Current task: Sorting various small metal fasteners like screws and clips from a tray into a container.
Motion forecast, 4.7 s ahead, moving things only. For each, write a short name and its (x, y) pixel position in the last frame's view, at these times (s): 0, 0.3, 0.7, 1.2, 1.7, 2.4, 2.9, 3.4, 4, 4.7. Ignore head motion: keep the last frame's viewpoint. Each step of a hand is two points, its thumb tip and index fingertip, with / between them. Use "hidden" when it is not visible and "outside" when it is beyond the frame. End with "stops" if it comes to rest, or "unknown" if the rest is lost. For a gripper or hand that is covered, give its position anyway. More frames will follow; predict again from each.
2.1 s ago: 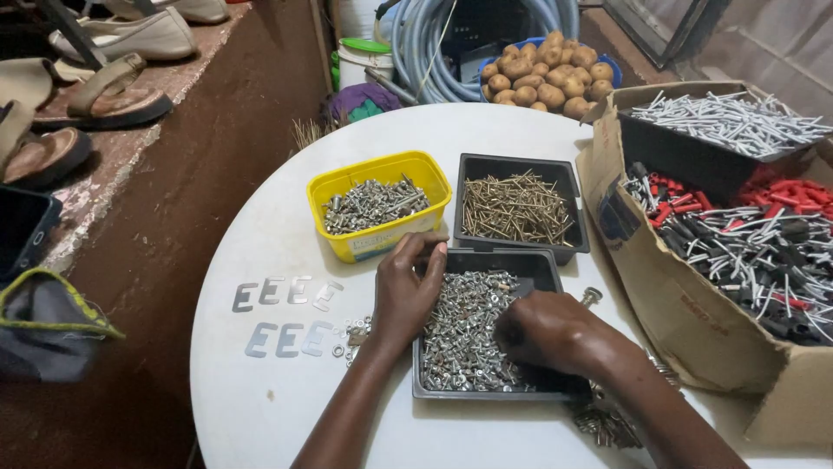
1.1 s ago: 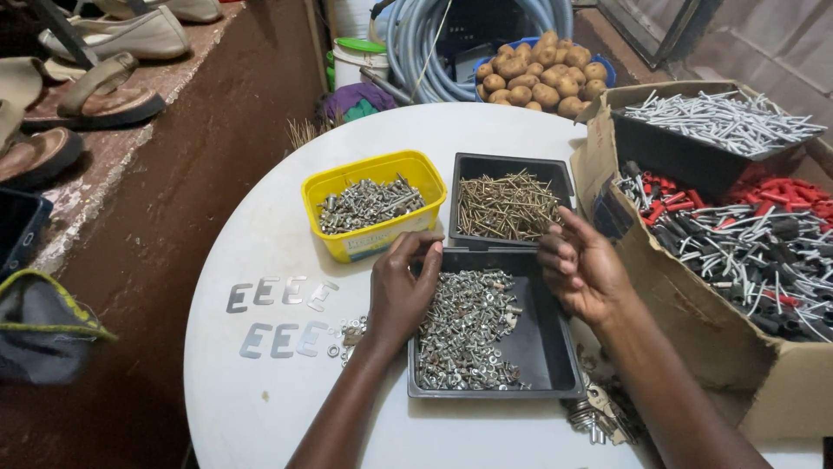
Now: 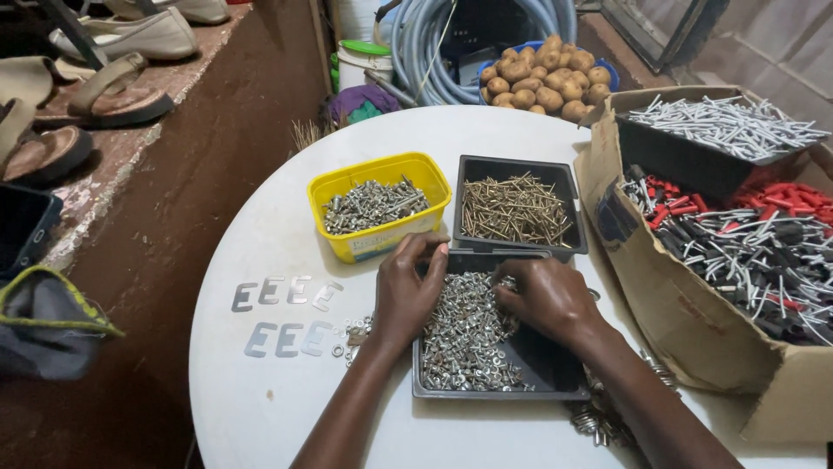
brass screw: (496, 287) (517, 179) hidden hidden hidden hidden hidden hidden hidden hidden
short metal sleeve: hidden hidden hidden hidden (612, 373) (591, 337) stops
small silver metal pin: hidden hidden hidden hidden (536, 287) (553, 310) (566, 324) (607, 348) (586, 332) hidden
left hand: (442, 246)/(448, 240) (448, 248)/(452, 243) (444, 250)/(450, 244) (496, 301)/(492, 292) (533, 294)/(534, 286) (547, 320)/(555, 307) (562, 315)/(560, 332) (608, 349)/(599, 352) (522, 321)/(514, 328) (558, 321)/(557, 294)
right hand: (496, 293)/(495, 284) (522, 185)/(530, 178) (520, 311)/(515, 305) (516, 319)/(515, 296) (647, 388)/(639, 357) (590, 348)/(591, 339) (606, 348)/(593, 324) (615, 361)/(598, 343) (594, 333)/(591, 312) (565, 341)/(559, 311)

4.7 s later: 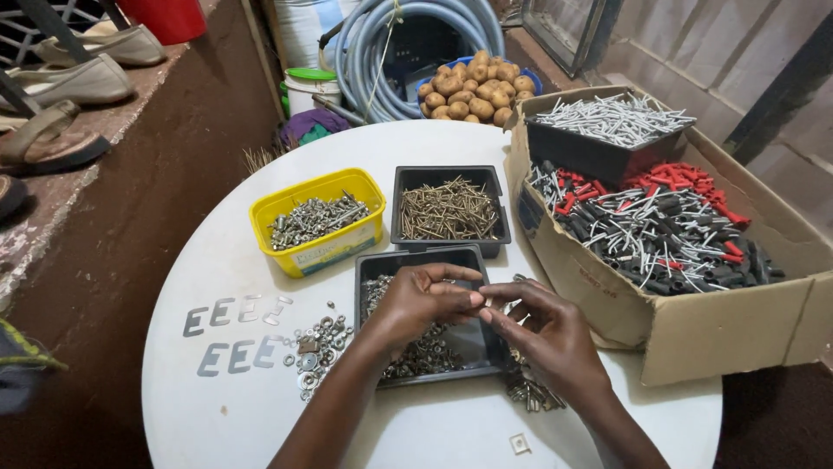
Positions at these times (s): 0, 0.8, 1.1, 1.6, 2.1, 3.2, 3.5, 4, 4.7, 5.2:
silver hex nut: hidden hidden hidden (413, 257) (324, 305) (296, 314) stops
small silver bolt: hidden hidden hidden hidden hidden (395, 284) (411, 262) (410, 265) (403, 268) (394, 269)
small silver nut: hidden hidden hidden hidden hidden (399, 283) (415, 261) (414, 264) (408, 269) (399, 269)
left hand: (478, 301)/(480, 278) (401, 271)/(409, 263) (406, 283)/(413, 262) (411, 251)/(425, 256) (312, 322)/(324, 290) (394, 306)/(385, 276) (411, 267)/(408, 261) (403, 273)/(402, 270) (401, 266)/(399, 272) (381, 250)/(398, 289)
right hand: (485, 317)/(480, 292) (466, 296)/(457, 290) (450, 289)/(446, 279) (416, 262)/(414, 238) (419, 306)/(411, 287) (401, 285)/(394, 279) (417, 264)/(412, 254) (419, 262)/(414, 272) (409, 276)/(406, 262) (406, 276)/(403, 264)

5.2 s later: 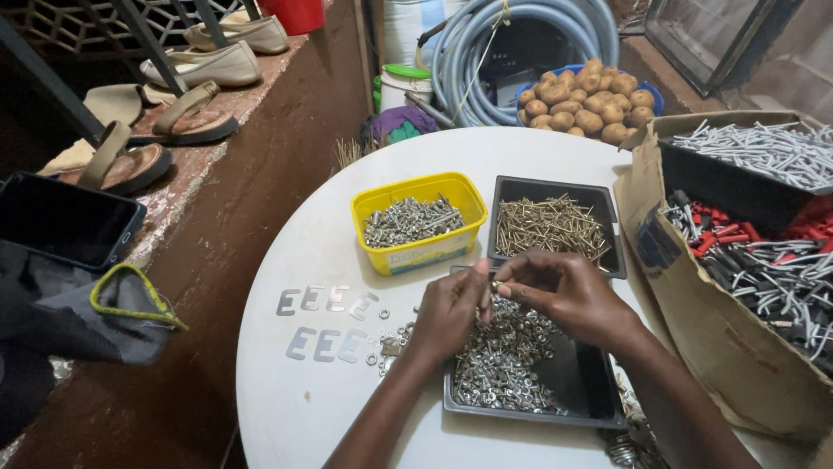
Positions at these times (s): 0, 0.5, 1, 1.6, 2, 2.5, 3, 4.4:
left hand: (481, 264)/(490, 307) (484, 268)/(494, 307) (505, 286)/(502, 300) (492, 275)/(496, 311) (482, 266)/(492, 305) (490, 270)/(490, 310) stops

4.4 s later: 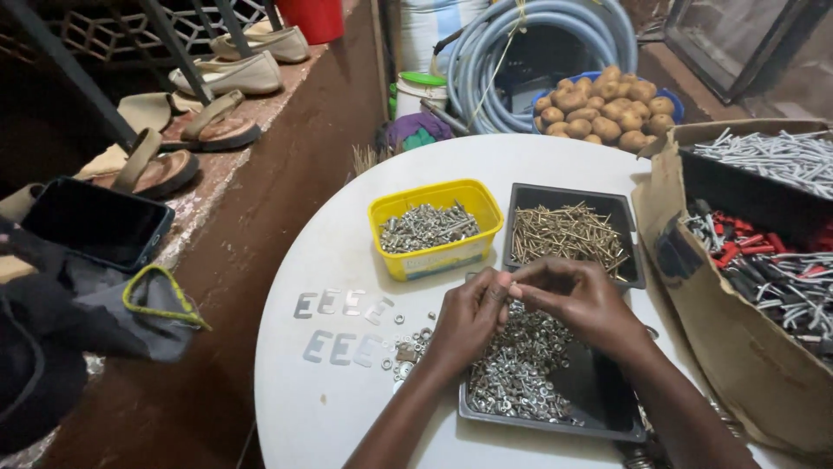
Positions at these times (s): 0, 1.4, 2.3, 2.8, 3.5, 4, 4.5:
small silver bolt: (506, 287) (506, 285) (505, 284) (396, 230) hidden hidden hidden
small silver nut: (510, 288) (511, 285) (510, 286) (436, 334) hidden hidden hidden
left hand: (507, 277)/(512, 303) (503, 275)/(510, 300) (505, 275)/(506, 302) (405, 239)/(403, 231) (431, 236)/(430, 228) (496, 277)/(506, 272) (495, 275)/(504, 271)
right hand: (514, 295)/(508, 275) (515, 292)/(510, 282) (514, 288)/(508, 283) (435, 344)/(439, 338) (520, 306)/(512, 299) (531, 365)/(528, 354) (511, 342)/(510, 333)

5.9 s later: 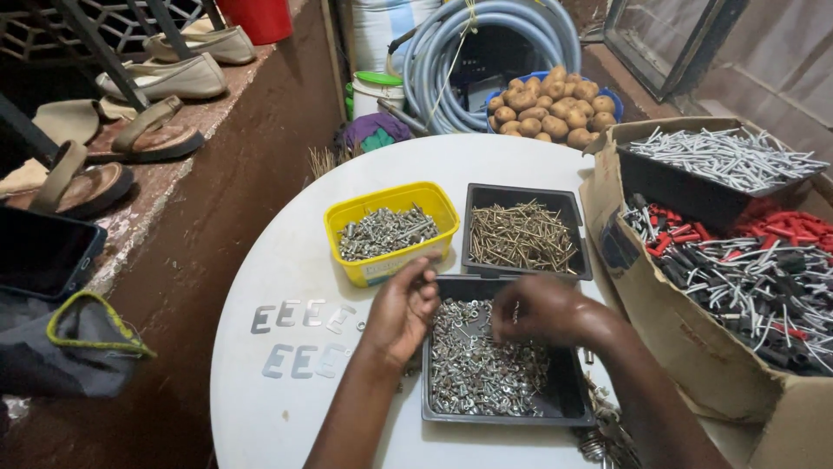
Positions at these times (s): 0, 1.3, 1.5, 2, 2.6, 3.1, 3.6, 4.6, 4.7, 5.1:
small silver screw with nut: (498, 339) (469, 279) (467, 277) (463, 275) (464, 275) (458, 275) (456, 276) (462, 273) stops
left hand: (423, 261)/(437, 254) (465, 278)/(472, 290) (465, 274)/(468, 299) (461, 274)/(473, 292) (461, 276)/(465, 287) (454, 269)/(463, 294) (450, 266)/(460, 291) (458, 270)/(457, 282) (460, 271)/(458, 288) (462, 273)/(468, 289)
right hand: (492, 344)/(497, 337) (470, 287)/(469, 275) (472, 285)/(467, 274) (469, 284)/(472, 270) (470, 282)/(470, 271) stops

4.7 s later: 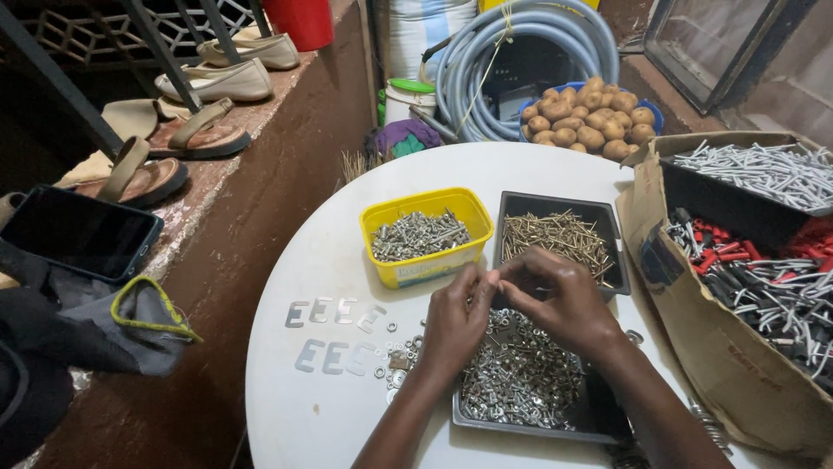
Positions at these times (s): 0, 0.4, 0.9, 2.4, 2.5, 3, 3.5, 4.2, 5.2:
left hand: (496, 277)/(492, 295) (498, 280)/(502, 296) (503, 280)/(510, 315) (498, 274)/(501, 299) (491, 276)/(501, 301) (498, 268)/(508, 302) (507, 271)/(515, 289) (505, 268)/(516, 283) (498, 263)/(510, 301)

